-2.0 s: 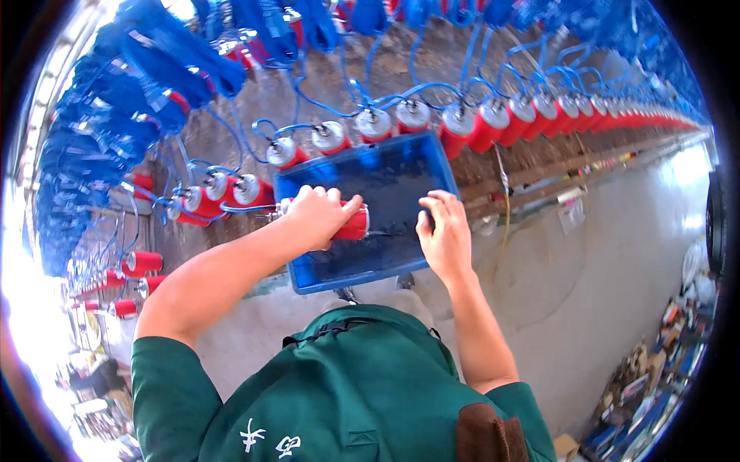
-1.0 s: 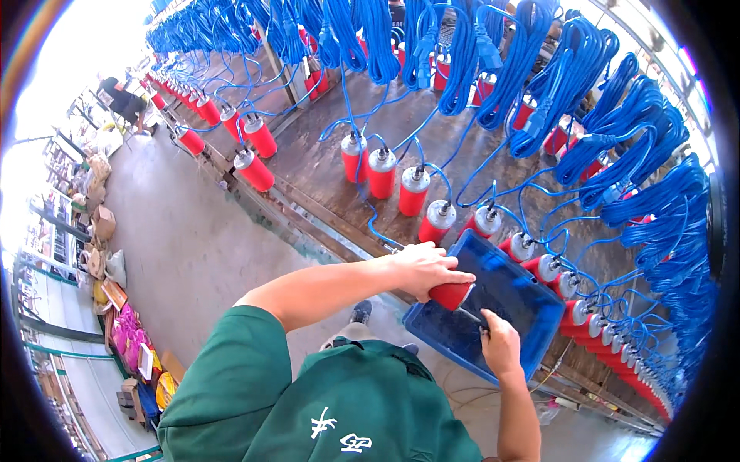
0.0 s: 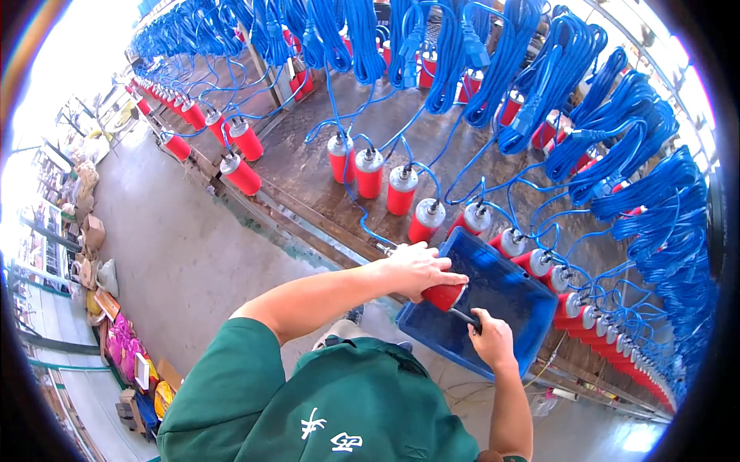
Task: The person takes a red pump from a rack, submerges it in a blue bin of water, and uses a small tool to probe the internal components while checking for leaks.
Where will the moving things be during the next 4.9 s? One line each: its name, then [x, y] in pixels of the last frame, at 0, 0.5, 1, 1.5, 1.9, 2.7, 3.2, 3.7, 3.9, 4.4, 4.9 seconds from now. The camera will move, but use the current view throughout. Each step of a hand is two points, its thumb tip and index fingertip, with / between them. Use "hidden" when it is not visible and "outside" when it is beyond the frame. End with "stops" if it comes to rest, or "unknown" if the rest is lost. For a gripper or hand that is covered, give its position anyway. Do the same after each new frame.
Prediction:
red cylindrical pump: [438, 288] [438, 289] [437, 289] [440, 290] [440, 289] [438, 290] [428, 284] [315, 205] [288, 168] [302, 159] [299, 162]
metal T-handle tool: [467, 319] [475, 321] [461, 313] [462, 315] [464, 311] [468, 299] [469, 309] [506, 327] [506, 333] [505, 340] [499, 330]
left hand: [417, 298]/[468, 280] [418, 298]/[468, 281] [416, 296]/[466, 281] [418, 298]/[468, 283] [419, 298]/[468, 284] [422, 298]/[466, 281] [416, 268]/[415, 263] [319, 199]/[304, 184] [297, 170]/[282, 150] [309, 162]/[300, 142] [305, 165]/[297, 144]
right hand: [472, 325]/[478, 309] [487, 321]/[478, 314] [465, 321]/[468, 318] [462, 319]/[468, 314] [457, 321]/[465, 319] [455, 295]/[455, 292] [449, 309]/[458, 298] [488, 320]/[495, 312] [490, 326]/[496, 319] [489, 329]/[494, 324] [482, 321]/[486, 314]

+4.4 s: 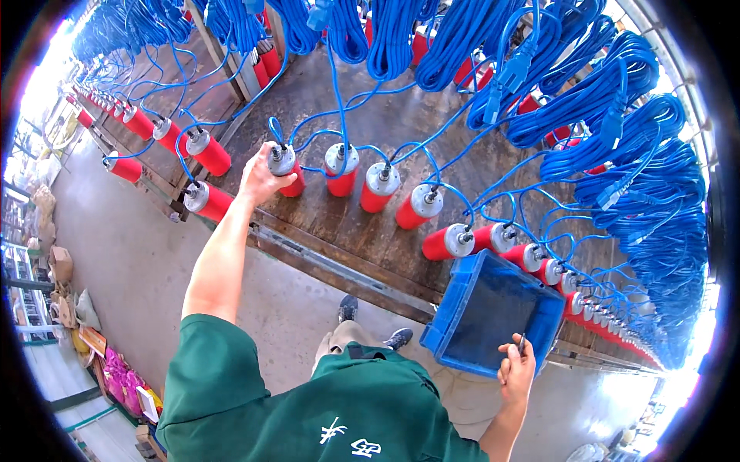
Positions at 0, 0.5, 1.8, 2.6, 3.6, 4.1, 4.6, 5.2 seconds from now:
red cylindrical pump: [286, 171] [281, 173] [387, 193] stops
red cylindrical pump: [341, 170] [341, 170] [341, 170] [334, 189] [441, 310] stops
metal T-handle tool: [521, 344] [516, 335] [510, 339] [499, 352] [506, 346] [496, 327] [497, 321] [493, 320]
left hand: [296, 175]/[280, 149] [291, 179]/[276, 152] [315, 166]/[299, 141] [344, 194]/[323, 167] [427, 289]/[421, 283] stops
right hand: [514, 345]/[516, 336] [508, 338]/[508, 328] [501, 341]/[503, 330] [494, 368]/[505, 353] [510, 358]/[510, 351] [499, 338]/[501, 328] [512, 328]/[506, 326] [514, 322]/[498, 340]

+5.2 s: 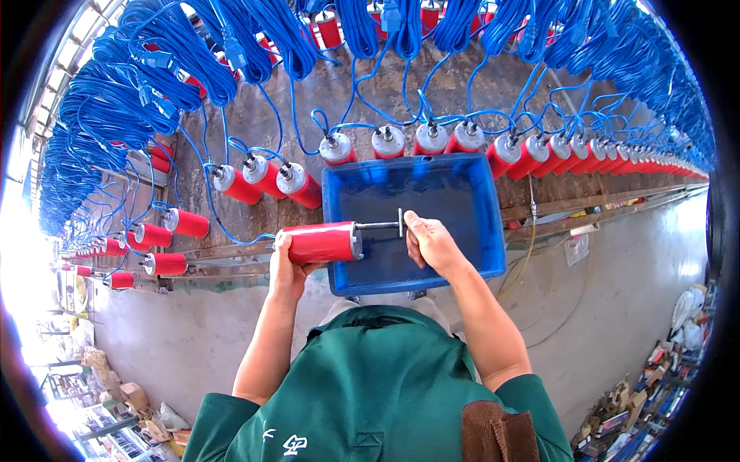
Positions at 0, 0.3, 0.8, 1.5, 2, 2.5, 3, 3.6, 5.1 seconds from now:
metal air nozzle on yellow hose: [532, 201] [532, 201] [532, 201] [532, 201] [532, 201] [532, 201] [532, 201] [532, 201] [556, 224]
right hand: [411, 215]/[411, 243] [408, 221]/[407, 231] [398, 237]/[398, 225] [391, 209]/[390, 243] [394, 208]/[383, 223] [401, 212]/[392, 225] [401, 217]/[399, 211] [400, 237]/[397, 213] [553, 219]/[564, 194]

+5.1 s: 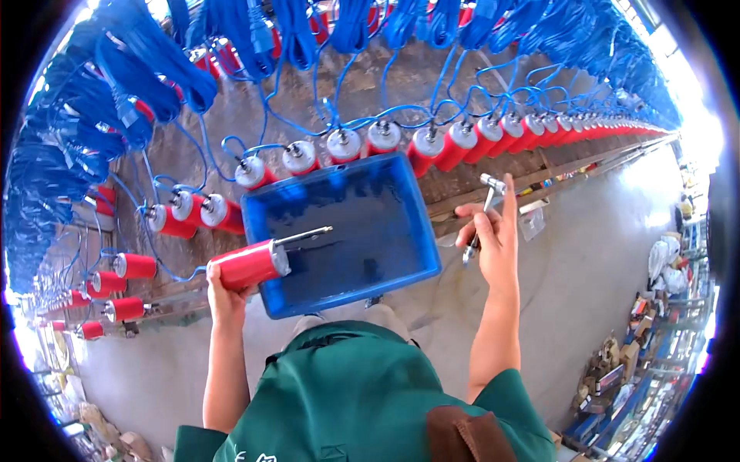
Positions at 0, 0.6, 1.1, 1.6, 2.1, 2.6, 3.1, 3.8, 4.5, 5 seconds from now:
red cylindrical pump: [250, 266] [252, 264] [253, 263] [262, 264] [322, 241] [318, 242] stops
metal T-handle tool: [304, 236] [303, 232] [302, 231] [315, 238] [373, 231] [376, 235] stops
metal air nozzle on yellow hose: [482, 214] [356, 254] [348, 252] [472, 185] [493, 217] [472, 183] [461, 185] stops
left hand: [211, 264]/[224, 258] [216, 263]/[230, 257] [218, 263]/[232, 258] [232, 262]/[237, 260] [301, 229]/[293, 231] [301, 252]/[298, 246] [326, 282]/[318, 262] [334, 293]/[333, 270] [334, 297]/[335, 273] [326, 294]/[326, 272]
right hand: [481, 208]/[491, 178] [340, 215]/[333, 220] [336, 212]/[329, 217] [466, 152]/[465, 137] [492, 234]/[493, 232] [472, 201]/[472, 180] [457, 216]/[462, 201] [428, 238]/[431, 216] [425, 237]/[428, 217] [422, 237]/[425, 218]

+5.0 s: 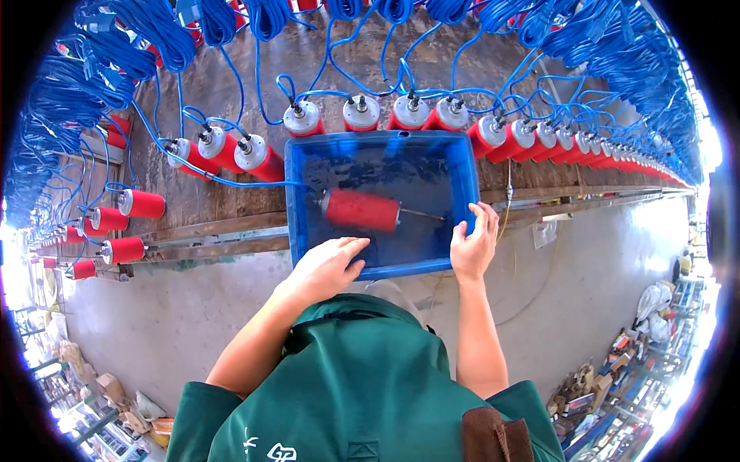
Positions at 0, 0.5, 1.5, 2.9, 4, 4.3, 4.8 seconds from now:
red cylindrical pump: [361, 210] [361, 210] [361, 210] [345, 211] [314, 224] [317, 223] [321, 224]
metal T-handle tool: [423, 215] [423, 215] [423, 215] [403, 209] [376, 206] [383, 205] [389, 210]
left hand: [363, 263]/[365, 240] [361, 262]/[363, 239] [375, 252]/[379, 225] [322, 226]/[358, 185] [301, 242]/[324, 196] [304, 242]/[328, 196] [307, 243]/[333, 197]
right hand: [466, 223]/[475, 206] [465, 223]/[474, 205] [466, 224]/[473, 206] [414, 212]/[422, 206] [386, 215]/[383, 176] [393, 212]/[407, 206] [408, 199]/[394, 192]

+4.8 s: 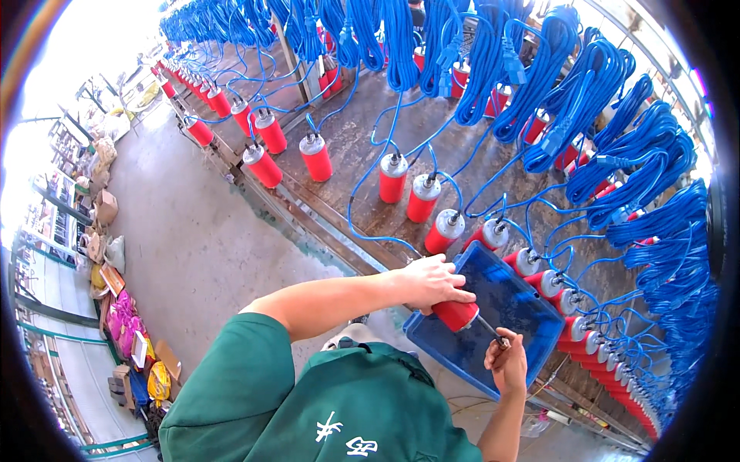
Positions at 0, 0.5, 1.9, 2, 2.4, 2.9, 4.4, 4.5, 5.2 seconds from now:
red cylindrical pump: [451, 308] [451, 307] [457, 312] [457, 313] [456, 314] [451, 312] [353, 200] [345, 184] [345, 174]
metal T-handle tool: [493, 333] [489, 328] [485, 331] [483, 332] [483, 331] [476, 327] [504, 348] [504, 353] [496, 356]
left hand: [425, 311]/[473, 298] [427, 312]/[475, 299] [432, 314]/[477, 306] [433, 314]/[477, 308] [432, 314]/[477, 307] [428, 313]/[475, 305] [363, 196]/[350, 179] [359, 184]/[344, 163] [358, 173]/[340, 152]
right hand: [508, 335]/[501, 324] [492, 340]/[497, 339] [484, 335]/[483, 337] [483, 337]/[485, 335] [483, 336]/[486, 339] [479, 336]/[484, 333] [487, 339]/[499, 326] [489, 342]/[500, 331] [482, 346]/[490, 338]

